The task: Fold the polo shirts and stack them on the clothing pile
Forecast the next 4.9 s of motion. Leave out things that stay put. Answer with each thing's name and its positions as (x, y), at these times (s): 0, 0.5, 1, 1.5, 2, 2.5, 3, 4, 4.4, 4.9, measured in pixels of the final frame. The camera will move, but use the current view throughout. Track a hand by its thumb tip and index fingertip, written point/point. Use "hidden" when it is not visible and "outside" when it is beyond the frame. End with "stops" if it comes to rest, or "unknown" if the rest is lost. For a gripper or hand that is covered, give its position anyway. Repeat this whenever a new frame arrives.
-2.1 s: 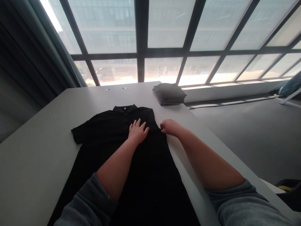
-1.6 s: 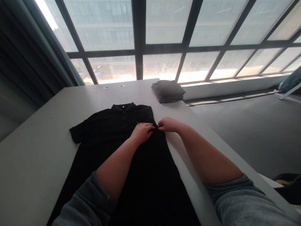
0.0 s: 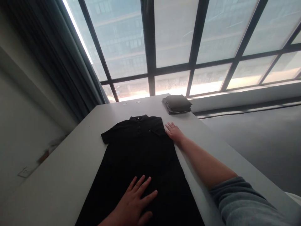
black polo shirt: (139, 166) (139, 166) (139, 166) (145, 166) (143, 163) (140, 163) (143, 163) (142, 162) (141, 161) (144, 161)
left hand: (147, 216)/(159, 192) (155, 214)/(163, 192) (151, 193)/(156, 174) (106, 138)/(103, 134) (109, 135)/(108, 129) (113, 131)/(112, 124) (118, 139)/(119, 137) (110, 143)/(111, 145) (119, 132)/(121, 130) (123, 129)/(121, 125)
right hand: (166, 131)/(165, 125) (163, 143)/(162, 133) (168, 142)/(166, 134) (145, 144)/(144, 139) (113, 149)/(115, 140) (112, 149)/(110, 146) (123, 139)/(124, 134) (121, 138)/(122, 134) (123, 139)/(126, 130) (126, 134)/(131, 127)

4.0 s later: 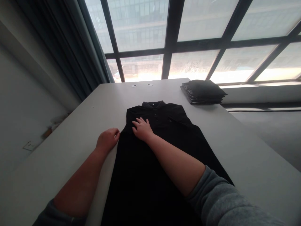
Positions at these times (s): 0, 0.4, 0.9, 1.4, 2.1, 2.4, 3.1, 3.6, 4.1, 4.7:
black polo shirt: (158, 158) (155, 157) (158, 156) (158, 158) (160, 166) (157, 169) (148, 158) (157, 170) (163, 163) (159, 153)
left hand: (120, 133)/(120, 134) (130, 119)/(131, 117) (133, 116)/(130, 111) (130, 116)/(127, 113) (115, 193)/(112, 193) (108, 213)/(107, 215) outside outside outside/(147, 219) (140, 216)/(146, 191)
right hand: (133, 128)/(132, 122) (134, 128)/(138, 118) (139, 123)/(144, 115) (139, 124)/(144, 116) (140, 123)/(139, 120) (137, 121)/(136, 119) (122, 114)/(125, 112) (135, 102)/(137, 103) (144, 110)/(146, 106) (138, 108)/(139, 103)

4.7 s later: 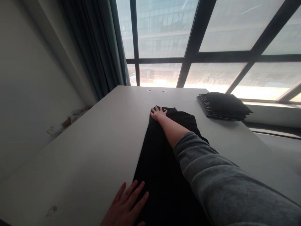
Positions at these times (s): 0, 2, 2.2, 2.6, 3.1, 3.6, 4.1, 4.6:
black polo shirt: (167, 160) (165, 168) (164, 168) (163, 163) (163, 166) (163, 168) (164, 169) (166, 172)
left hand: (142, 218)/(150, 194) (168, 225)/outside (155, 223)/outside outside outside outside (116, 218)/(135, 214) (128, 223)/(142, 221)
right hand: (150, 112)/(152, 108) (172, 109)/(172, 106) (166, 117)/(169, 111) (168, 116)/(170, 111) (168, 131)/(167, 124) outside/(162, 189) outside outside

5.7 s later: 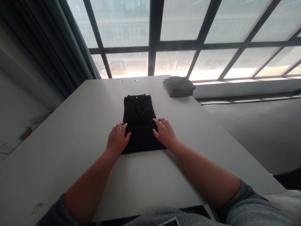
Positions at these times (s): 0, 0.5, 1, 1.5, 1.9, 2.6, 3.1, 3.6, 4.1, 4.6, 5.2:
black polo shirt: (140, 124) (140, 125) (144, 143) (147, 150) (146, 155) (147, 156) (145, 155) (145, 152) (146, 154) (147, 156) (147, 158)
left hand: (130, 133)/(127, 125) (136, 136)/(134, 127) (139, 159)/(137, 145) (128, 121)/(126, 115) (131, 113)/(130, 109) (130, 109)/(128, 106) (132, 107)/(130, 104) (132, 107)/(127, 99) (131, 116)/(130, 112) (124, 126)/(131, 125) (143, 128)/(143, 119)
right hand: (153, 130)/(153, 120) (146, 137)/(146, 126) (151, 162)/(150, 145) (156, 119)/(156, 114) (151, 109)/(150, 107) (154, 105)/(151, 105) (152, 104)/(149, 102) (153, 106)/(154, 95) (156, 113)/(152, 107) (163, 123)/(154, 123) (148, 127)/(149, 117)

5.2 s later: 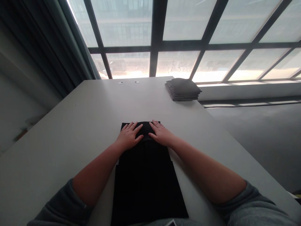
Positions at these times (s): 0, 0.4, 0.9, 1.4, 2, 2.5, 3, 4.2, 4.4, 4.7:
black polo shirt: (146, 169) (146, 171) (145, 170) (145, 170) (145, 164) (142, 138) (144, 137) (144, 138) (143, 145) (142, 146)
left hand: (142, 136)/(142, 125) (140, 136)/(140, 125) (131, 220)/(138, 202) (110, 212)/(133, 203) (112, 195)/(120, 188) (121, 123)/(122, 123) (130, 124)/(130, 121) (141, 128)/(141, 123) (140, 129)/(138, 126) (140, 129)/(139, 129)
right hand: (148, 134)/(149, 123) (149, 134)/(151, 123) (164, 213)/(151, 190) (186, 203)/(161, 197) (182, 190)/(176, 183) (159, 119)/(157, 118) (156, 122)/(155, 121) (148, 126)/(148, 122) (145, 129)/(146, 126) (146, 127)/(149, 128)

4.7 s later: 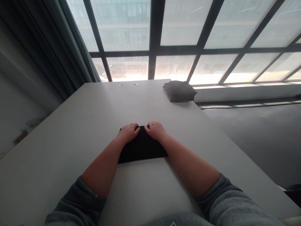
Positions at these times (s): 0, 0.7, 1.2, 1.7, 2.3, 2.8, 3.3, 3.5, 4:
black polo shirt: (142, 144) (143, 150) (143, 150) (142, 145) (141, 141) (140, 142) (140, 130) (140, 128) (140, 127)
left hand: (140, 129)/(139, 128) (140, 128)/(138, 133) (139, 128)/(136, 134) (138, 126)/(135, 131) (133, 122)/(131, 127) (131, 124)/(128, 130) (119, 116)/(120, 115) (126, 119)/(125, 115) (129, 123)/(128, 119)
right hand: (145, 127)/(148, 128) (145, 127)/(147, 129) (146, 127)/(149, 131) (148, 122)/(149, 126) (148, 130)/(143, 123) (150, 134)/(144, 124) (151, 126)/(148, 115) (152, 124)/(150, 113) (152, 123)/(150, 119)

